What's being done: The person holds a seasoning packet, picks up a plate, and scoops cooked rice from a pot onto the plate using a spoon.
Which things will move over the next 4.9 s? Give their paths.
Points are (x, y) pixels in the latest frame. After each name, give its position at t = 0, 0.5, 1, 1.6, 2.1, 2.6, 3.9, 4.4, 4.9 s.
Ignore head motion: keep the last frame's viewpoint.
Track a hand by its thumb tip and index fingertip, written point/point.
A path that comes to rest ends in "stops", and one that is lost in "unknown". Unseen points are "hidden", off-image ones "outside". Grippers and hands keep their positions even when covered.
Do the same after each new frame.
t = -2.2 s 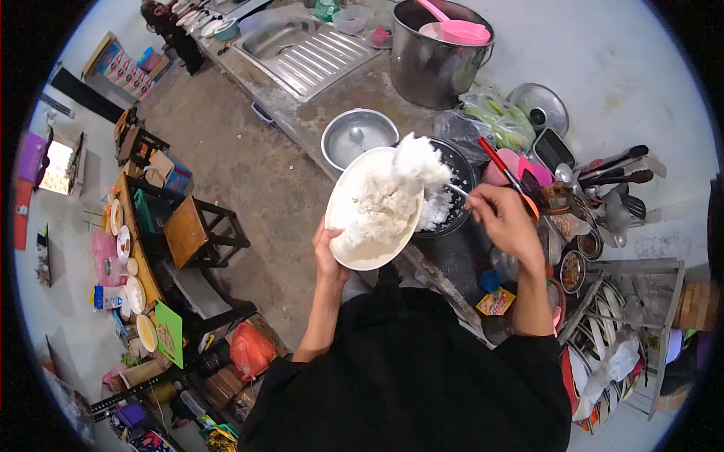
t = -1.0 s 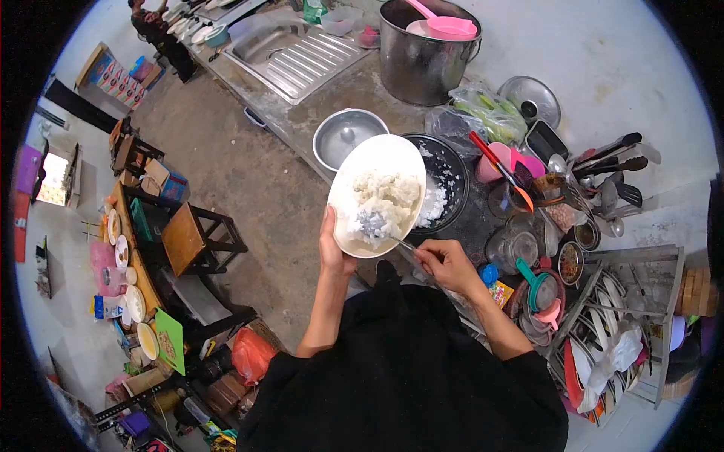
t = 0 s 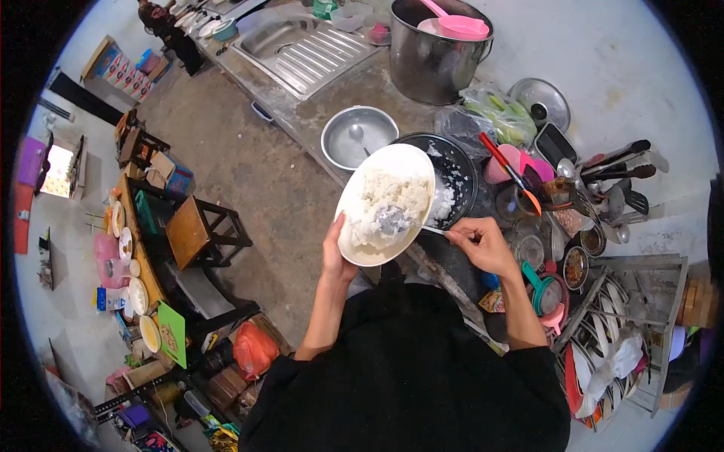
white plate of rice: (386, 205) (386, 208) (365, 207) (343, 252) (358, 257) (401, 276) (453, 260) stops
metal serving spoon: (421, 227) (432, 201) (467, 183) (426, 164) (421, 188) (459, 181) (466, 204) (440, 185) (427, 190)
left hand: (340, 214)/(359, 204) (341, 214)/(359, 204) (319, 219)/(338, 208) (307, 269)/(319, 257) (321, 270)/(333, 260) (364, 261)/(376, 256) (419, 256)/(414, 249) (382, 231)/(371, 222) (389, 217)/(363, 194)
right hand: (449, 235)/(452, 240) (458, 217)/(457, 230) (491, 204)/(495, 215) (443, 170)/(442, 166) (441, 193)/(437, 189) (475, 189)/(478, 190) (483, 221)/(483, 224) (456, 193)/(456, 193) (445, 198)/(444, 199)

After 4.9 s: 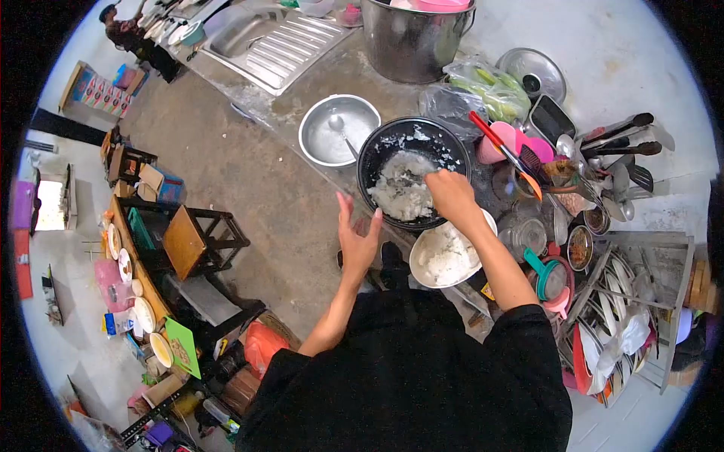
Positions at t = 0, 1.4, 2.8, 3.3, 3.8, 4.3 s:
metal serving spoon: (416, 180) (401, 179) (474, 246) (463, 261) stops
left hand: (378, 214)/(347, 192) (397, 224)/(355, 176) (400, 224)/(358, 174) (396, 221)/(357, 172) (394, 222)/(356, 179) (395, 221)/(358, 179)
right hand: (436, 187)/(435, 188) (430, 187)/(429, 188) (483, 272)/(481, 273) (464, 294)/(467, 287) (467, 287)/(471, 278) (465, 283)/(468, 278)

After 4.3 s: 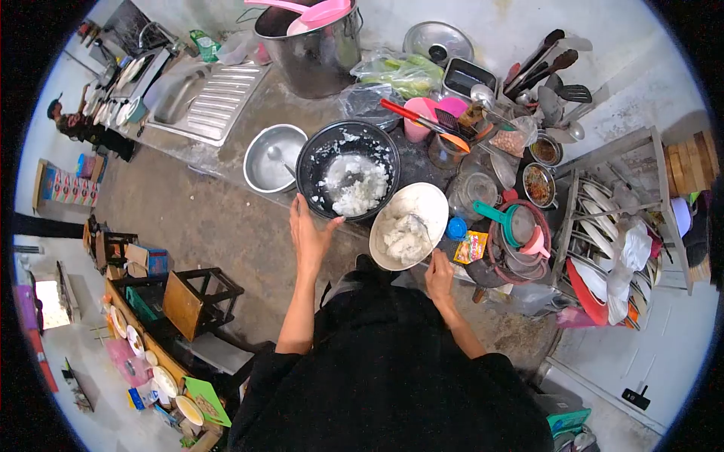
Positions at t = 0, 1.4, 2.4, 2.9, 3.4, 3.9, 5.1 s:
metal serving spoon: (425, 235) (436, 227) (362, 173) (350, 173) (344, 184) (347, 190) (429, 240)
right hand: (433, 257)/(434, 250) (445, 250)/(443, 250) (378, 172)/(381, 174) (370, 173)/(372, 174) (366, 189)/(363, 186) (370, 188)/(367, 188) (439, 262)/(439, 260)

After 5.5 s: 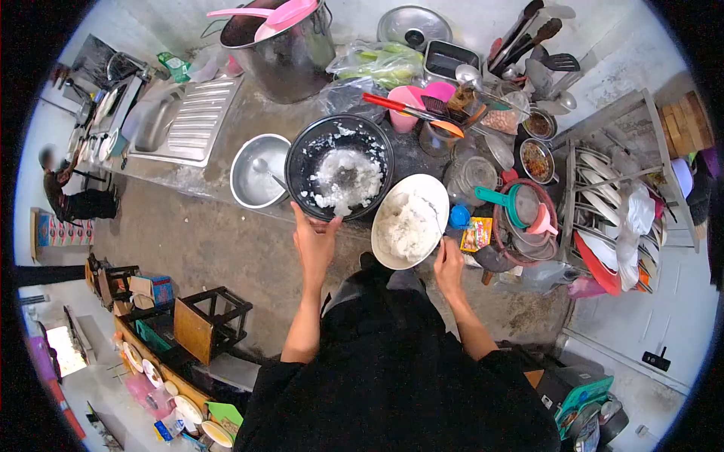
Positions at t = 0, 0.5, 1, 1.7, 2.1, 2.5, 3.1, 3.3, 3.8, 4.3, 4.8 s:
metal serving spoon: (436, 221) (438, 217) (434, 224) (437, 218) (443, 216) (436, 212) (433, 211) (441, 209) (416, 207) (348, 161) (351, 166)
right hand: (442, 243)/(442, 239) (442, 241)/(442, 239) (441, 245)/(442, 243) (442, 240)/(443, 238) (448, 240)/(448, 240) (445, 237)/(444, 239) (448, 244)/(446, 239) (450, 236)/(451, 240) (434, 235)/(434, 238) (364, 153)/(365, 154) (375, 167)/(375, 168)

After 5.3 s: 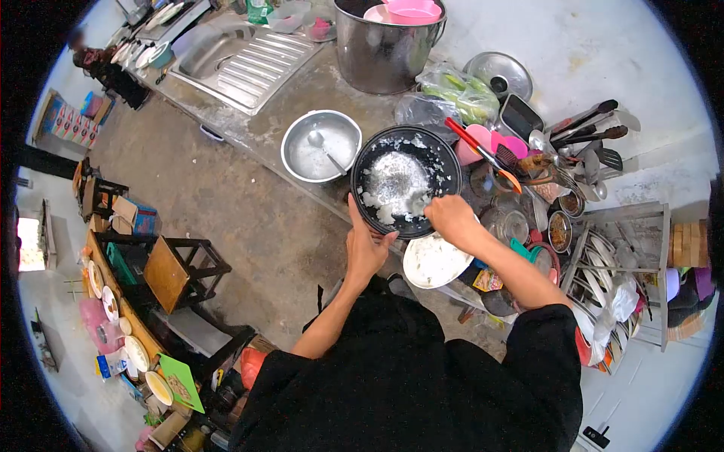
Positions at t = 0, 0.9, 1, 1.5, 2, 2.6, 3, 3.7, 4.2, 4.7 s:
metal serving spoon: (421, 205) (421, 208) (424, 201) (417, 214) (409, 192) (407, 197) (428, 196) (409, 208) (427, 193) (417, 209)
right hand: (437, 215)/(437, 217) (437, 218)/(439, 219) (441, 208)/(442, 210) (430, 215)/(430, 216) (429, 213)/(424, 205) (426, 205)/(423, 202) (443, 202)/(444, 202) (423, 219)/(421, 215) (443, 206)/(443, 205) (430, 225)/(428, 217)

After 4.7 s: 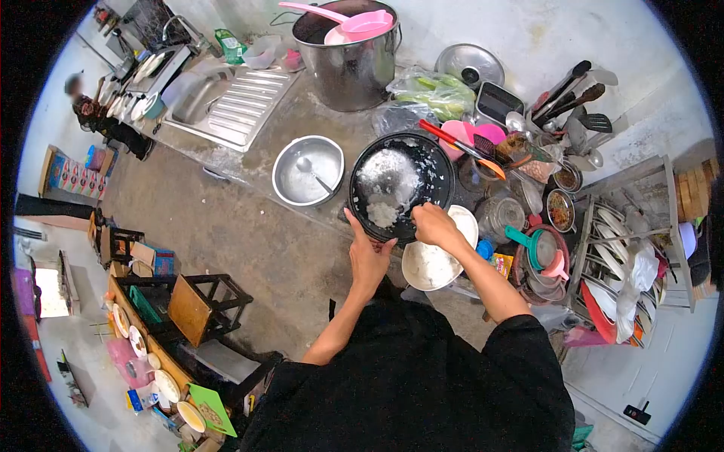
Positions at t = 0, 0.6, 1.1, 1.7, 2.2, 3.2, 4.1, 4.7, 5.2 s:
metal serving spoon: (406, 215) (400, 221) (451, 229) (459, 259) (464, 253) (464, 254) (463, 259) (459, 257) (456, 255)
black rice cooker pot: (402, 186) (397, 187) (386, 184) stops
left hand: (393, 241)/(343, 211) (388, 238)/(340, 210) (372, 227)/(342, 209) (361, 235)/(345, 229) (403, 266)/(394, 256) (407, 274)/(394, 259) (407, 273)/(403, 258) (410, 279)/(401, 269) (403, 270)/(409, 262)
right hand: (421, 227)/(418, 220) (409, 228)/(412, 233) (463, 241)/(463, 248) (463, 278)/(462, 277) (466, 270)/(467, 267) (466, 269)/(467, 266) (472, 273)/(470, 274) (465, 276)/(465, 275) (466, 277)/(465, 275)

